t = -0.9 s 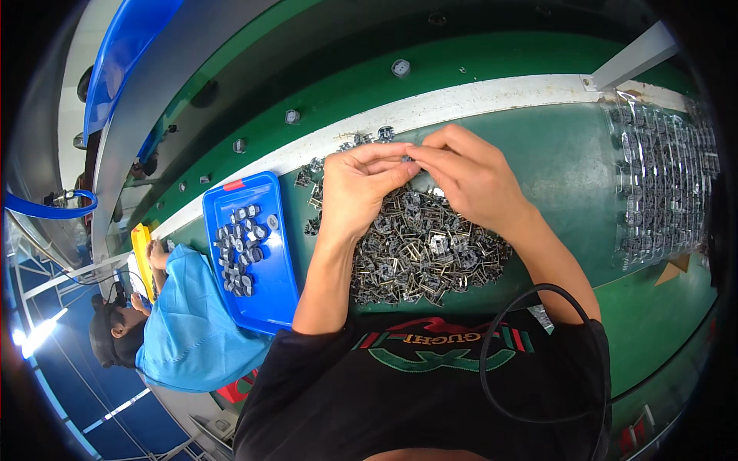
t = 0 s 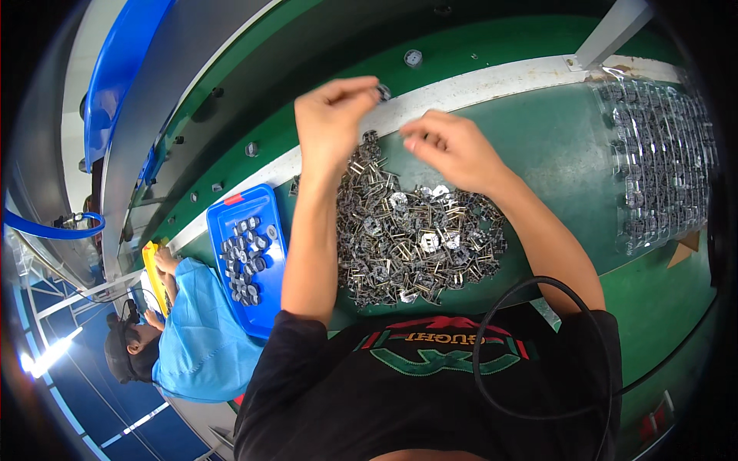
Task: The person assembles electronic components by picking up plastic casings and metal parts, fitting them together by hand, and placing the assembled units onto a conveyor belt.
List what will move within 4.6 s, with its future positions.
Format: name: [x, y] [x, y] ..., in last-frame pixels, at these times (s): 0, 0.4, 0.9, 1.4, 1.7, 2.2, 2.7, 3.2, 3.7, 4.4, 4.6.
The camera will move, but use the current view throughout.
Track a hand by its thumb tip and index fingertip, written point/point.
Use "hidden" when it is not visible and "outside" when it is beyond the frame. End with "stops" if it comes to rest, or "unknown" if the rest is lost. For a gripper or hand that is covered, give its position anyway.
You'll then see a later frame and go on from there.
grey casing with metal insert: [382, 92] [374, 43] [401, 26] stops
round grey plastic casing: [413, 58] [413, 58] [431, 57] [397, 146] [397, 148] [378, 134] [346, 57] [363, 44] stops
round grey plastic casing: [344, 89] [344, 89] [344, 89] [344, 89] [344, 89] [344, 89] [344, 89] [386, 78] [368, 153] [370, 168] [373, 170]
pronged metal insert: hidden hidden [414, 139] [417, 132] [405, 147] [388, 135] hidden hidden hidden hidden hidden
pronged metal insert: hidden hidden hidden hidden hidden hidden hidden [464, 175] [424, 164] [407, 162] [404, 167]
left hand: [374, 93]/[372, 80] [359, 42]/[362, 36] [428, 62]/[439, 40] [400, 162]/[389, 126] [406, 167]/[391, 129] [376, 136]/[376, 117] [346, 53]/[342, 46] [400, 90]/[403, 67] [390, 168]/[385, 140] [405, 185]/[394, 147] [406, 188]/[394, 148]
right hand: [412, 140]/[411, 134] [393, 184]/[385, 175] [418, 145]/[405, 136] [421, 128]/[415, 121] [411, 145]/[408, 135] [429, 139]/[394, 125] [451, 122]/[438, 115] [473, 180]/[458, 172] [429, 163]/[406, 163] [415, 157]/[411, 147] [413, 161]/[412, 154]

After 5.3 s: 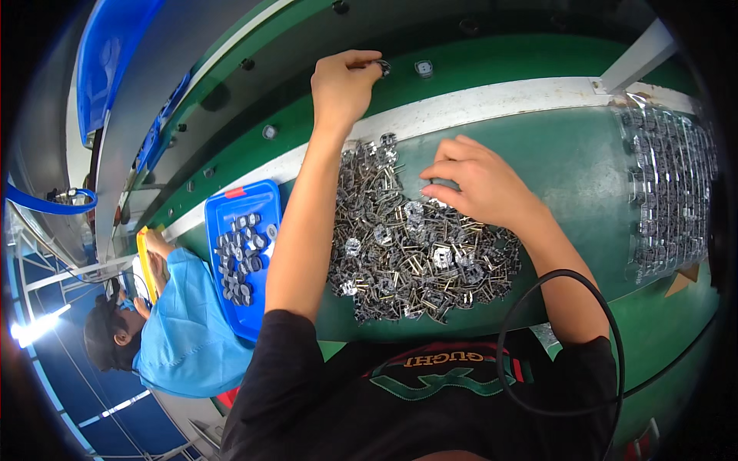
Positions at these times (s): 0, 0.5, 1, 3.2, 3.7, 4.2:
round grey plastic casing: [382, 67] [441, 43] [507, 26] stops
round grey plastic casing: [423, 68] [420, 92] [416, 127] hidden [426, 44] [426, 44]
round grey plastic casing: [262, 144] [262, 144] [262, 144] [469, 70] [425, 151] [420, 170]
pronged metal insert: hidden [473, 163] [493, 172] hidden hidden hidden
pronged metal insert: hidden hidden hidden [460, 143] [461, 151] [435, 168]
left hand: [382, 70]/[380, 58] [440, 62]/[421, 52] [422, 146]/[419, 112] [454, 64]/[452, 48] [424, 157]/[426, 132] [430, 184]/[427, 149]
right hand: [438, 183]/[430, 175] [483, 164]/[482, 158] [493, 176]/[482, 167] [467, 147]/[471, 145] [462, 143]/[454, 122] [443, 162]/[439, 155]

